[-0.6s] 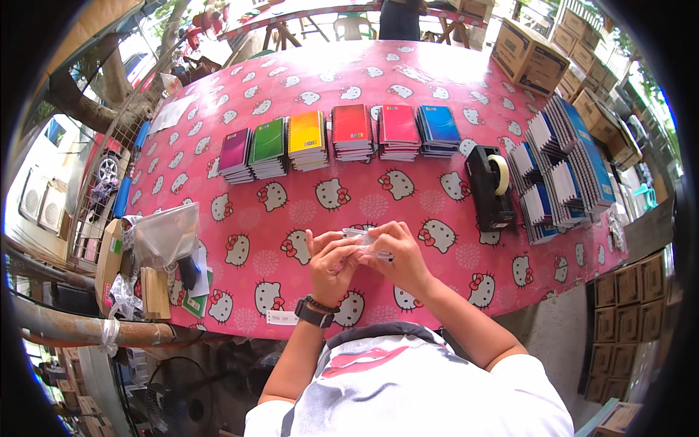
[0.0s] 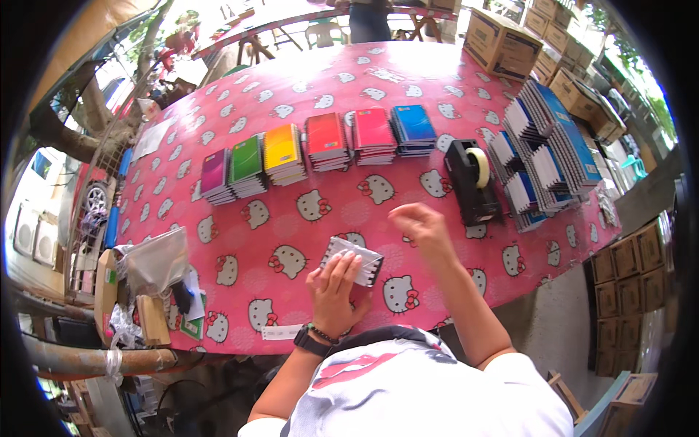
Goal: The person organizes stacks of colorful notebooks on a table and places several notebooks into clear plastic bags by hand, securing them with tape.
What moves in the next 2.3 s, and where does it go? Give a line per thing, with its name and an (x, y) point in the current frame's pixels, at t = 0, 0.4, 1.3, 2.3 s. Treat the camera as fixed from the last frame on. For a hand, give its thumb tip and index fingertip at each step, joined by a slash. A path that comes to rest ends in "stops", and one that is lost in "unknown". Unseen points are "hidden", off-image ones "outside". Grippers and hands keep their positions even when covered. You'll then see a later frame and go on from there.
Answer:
notebooks in a clear plastic bag: (353, 261) (352, 261) (355, 261) (378, 251)
left hand: (367, 294)/(357, 259) (367, 297)/(359, 258) (366, 297)/(358, 257) (379, 252)/(358, 214)
right hand: (402, 215)/(400, 211) (491, 196)/(492, 199) (343, 253)/(357, 239) (397, 284)/(417, 245)

